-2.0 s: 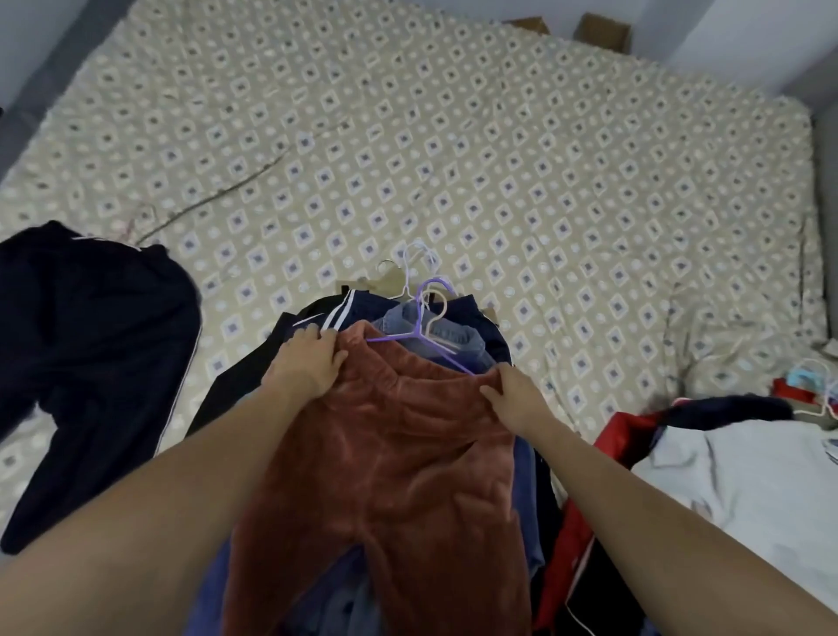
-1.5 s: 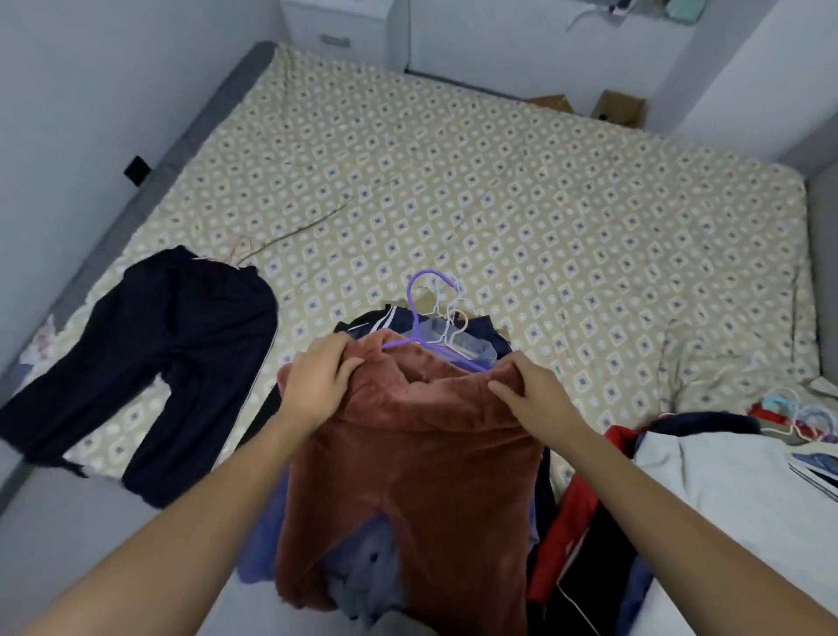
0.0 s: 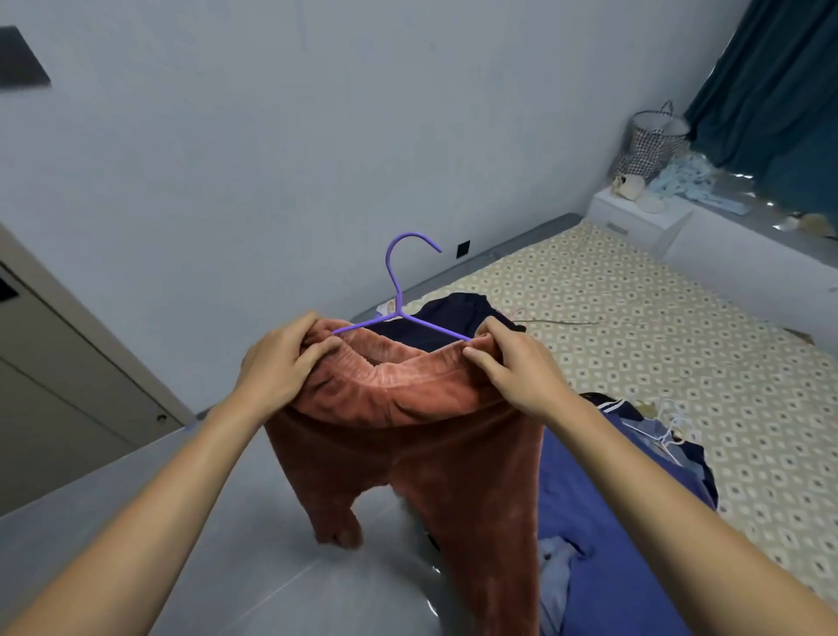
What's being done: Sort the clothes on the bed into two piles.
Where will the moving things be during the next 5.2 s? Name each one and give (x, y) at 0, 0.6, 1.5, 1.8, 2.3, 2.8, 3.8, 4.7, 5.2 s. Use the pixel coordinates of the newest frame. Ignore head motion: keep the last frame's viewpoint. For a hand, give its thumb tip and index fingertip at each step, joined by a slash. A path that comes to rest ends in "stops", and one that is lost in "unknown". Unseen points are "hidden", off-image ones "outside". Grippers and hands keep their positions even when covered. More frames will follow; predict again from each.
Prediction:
rust-pink fleece pants on purple hanger: (412, 439) (372, 348) (364, 298) (372, 284) (441, 286) (464, 320) (474, 322) stops
left hand: (338, 339)/(327, 347) (317, 270)/(315, 270) (332, 222)/(347, 213) (351, 205)/(362, 196) (444, 207)/(452, 205) (483, 248)/(488, 244) (496, 279)/(515, 272) (615, 385)/(610, 375) (631, 430)/(627, 410)
right hand: (467, 349)/(480, 348) (421, 294)/(429, 286) (395, 252)/(404, 246) (412, 240)/(415, 230) (501, 242)/(508, 238) (529, 289)/(546, 283) (521, 324)/(553, 329) (663, 454)/(693, 455) (710, 490)/(723, 486)

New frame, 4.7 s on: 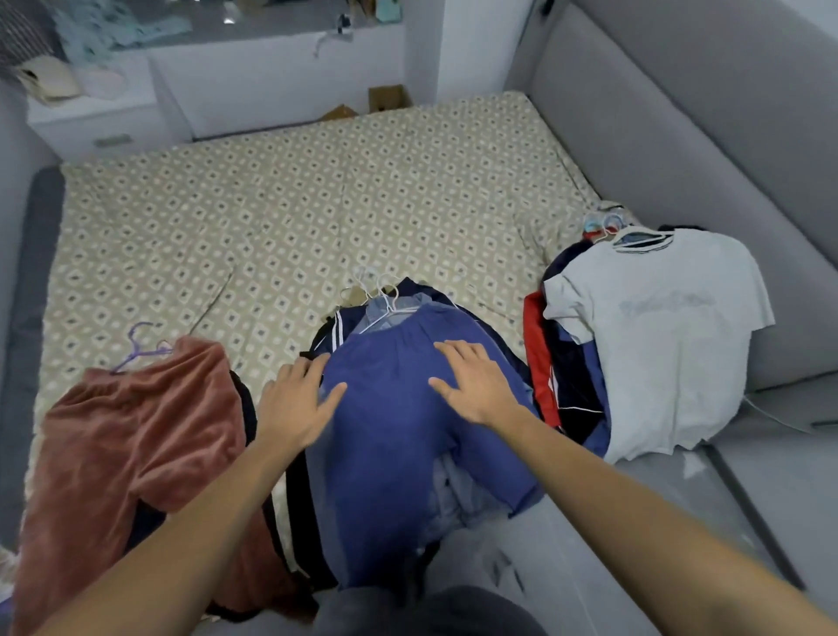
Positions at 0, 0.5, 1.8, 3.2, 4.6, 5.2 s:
blue pants on white hanger: (399, 407) (399, 407) (422, 394) outside outside (126, 468)
left hand: (343, 382)/(322, 362) (377, 346)/(355, 331) (366, 344)/(360, 360) outside outside outside
right hand: (433, 377)/(440, 342) (448, 313)/(446, 297) (437, 311)/(446, 319) outside outside (119, 373)/(123, 353)

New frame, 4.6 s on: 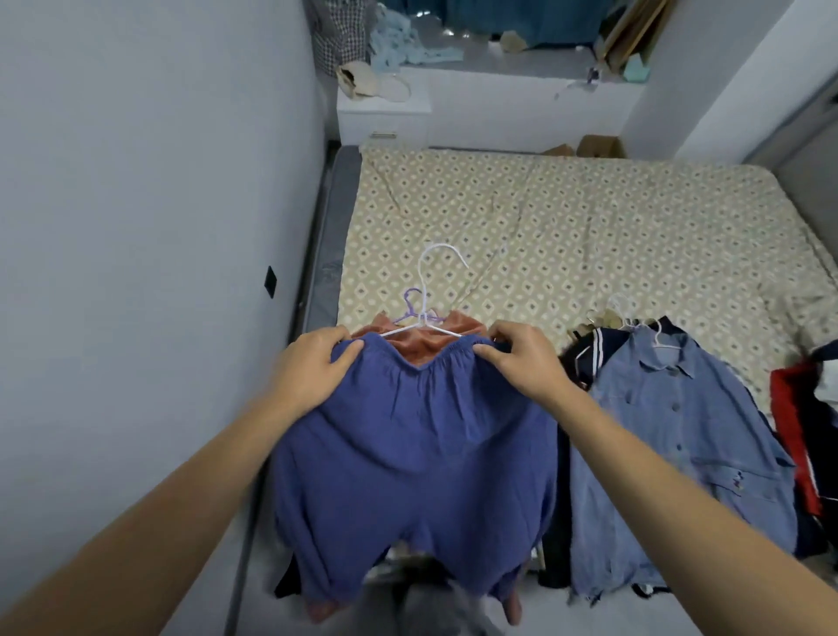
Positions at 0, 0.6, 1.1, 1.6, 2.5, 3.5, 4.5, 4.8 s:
blue pants on white hanger: (419, 459) (415, 410) (424, 396) stops
denim jacket on pink hanger: (681, 439) (681, 439) (681, 439) (681, 439) (681, 439) (681, 439) (714, 455) (797, 501)
left hand: (358, 340)/(338, 360) (374, 323)/(365, 309) (412, 359)/(406, 323) (606, 456)/(599, 391) (806, 437)/(762, 387) (663, 370)/(636, 356) (714, 390)/(709, 388) outside/(832, 437)
right hand: (476, 348)/(492, 354) (465, 326)/(464, 310) (497, 374)/(514, 349) (699, 487)/(719, 444) outside (718, 358)/(712, 339) (813, 371)/(828, 378) outside

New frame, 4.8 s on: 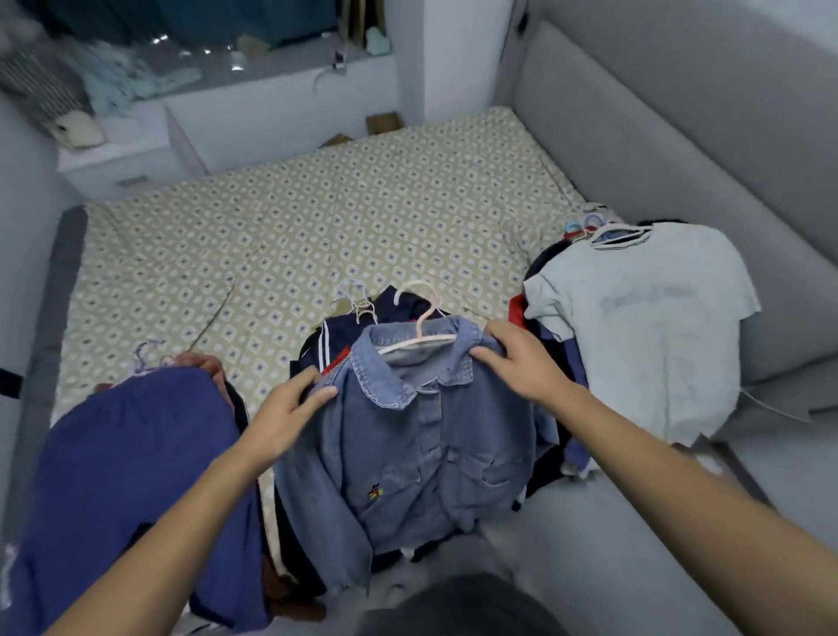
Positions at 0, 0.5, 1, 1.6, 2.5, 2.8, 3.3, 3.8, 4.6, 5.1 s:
denim jacket on pink hanger: (426, 446) (522, 445) (711, 441) (695, 365) (619, 323) stops
left hand: (336, 387)/(317, 404) (510, 423)/(442, 426) (809, 401)/(727, 414) (778, 276)/(716, 291) (614, 226)/(585, 217) (569, 267)/(534, 262) (415, 340)/(382, 342) (348, 352)/(326, 351) (359, 366)/(343, 369) (367, 360)/(353, 368)
right hand: (471, 347)/(493, 353) (681, 411)/(722, 432) outside outside (694, 195)/(687, 182) (625, 223)/(609, 206) (487, 293)/(478, 275) (423, 333)/(425, 319) (419, 335)/(428, 328) (419, 329)/(434, 331)

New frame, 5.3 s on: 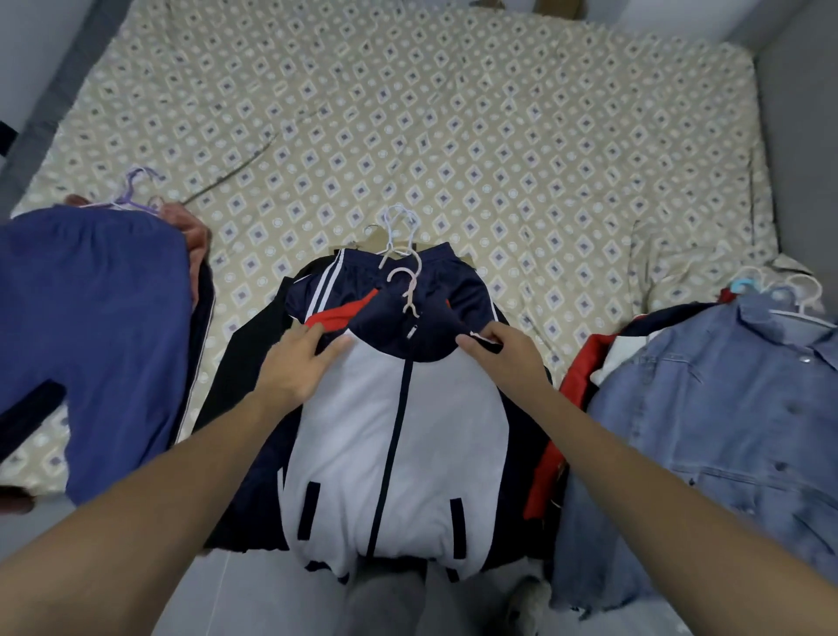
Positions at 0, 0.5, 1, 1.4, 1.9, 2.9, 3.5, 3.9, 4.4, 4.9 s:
white and navy zip jacket on hanger: (397, 439) (497, 581) outside outside outside (746, 446) stops
red polo shirt on hanger: (340, 313) (340, 313) (340, 313) (340, 313) (340, 313) (340, 313) (340, 313) (340, 313) (402, 432) (460, 480)
left hand: (347, 335)/(328, 352) (470, 623)/(380, 625) outside outside outside (756, 411)/(669, 370) (401, 376)/(373, 357) (366, 316)/(347, 302) (365, 320)/(349, 335) (455, 413)/(407, 435)
right hand: (460, 338)/(490, 356) (703, 587)/(739, 595) outside outside outside (811, 386)/(789, 343) (502, 359)/(509, 330) (430, 336)/(452, 319) (432, 327)/(455, 339) (583, 412)/(621, 410)

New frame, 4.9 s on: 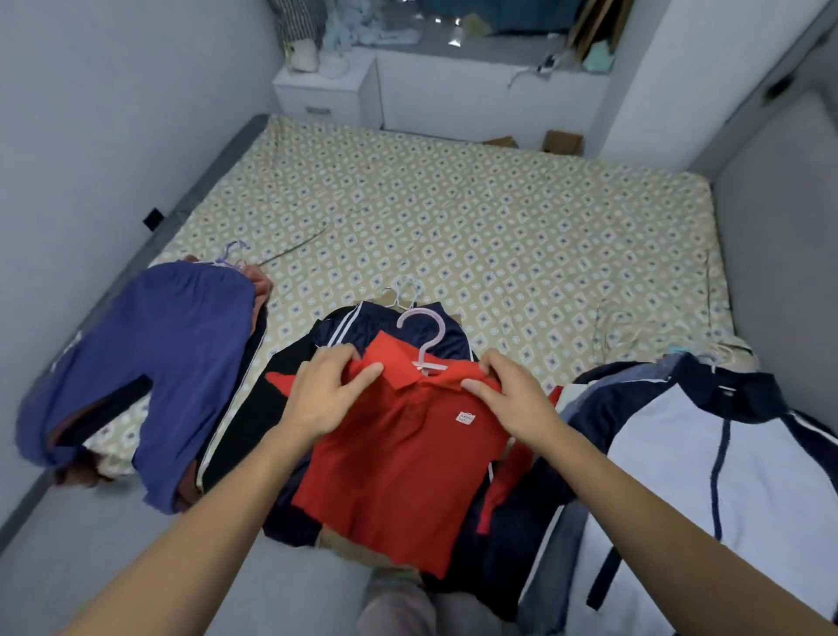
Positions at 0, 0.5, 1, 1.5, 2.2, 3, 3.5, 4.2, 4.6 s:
red polo shirt on hanger: (406, 452) outside outside outside (782, 534) (627, 402) stops
navy track pants with white stripes: (386, 325) (386, 325) (386, 325) (386, 325) (386, 325) (386, 325) (386, 325) (390, 372) (377, 370)
left hand: (380, 363)/(355, 377) (623, 576)/(549, 546) outside outside/(816, 625) (675, 409)/(663, 382) (380, 356)/(367, 337) (348, 329)/(333, 316) (355, 321)/(340, 328) (328, 318)/(315, 335)
right hand: (463, 380)/(487, 381) (797, 585)/outside outside outside (801, 437)/(818, 418) (453, 353)/(463, 332) (429, 330)/(443, 322) (428, 323)/(441, 323) (426, 327)/(435, 322)

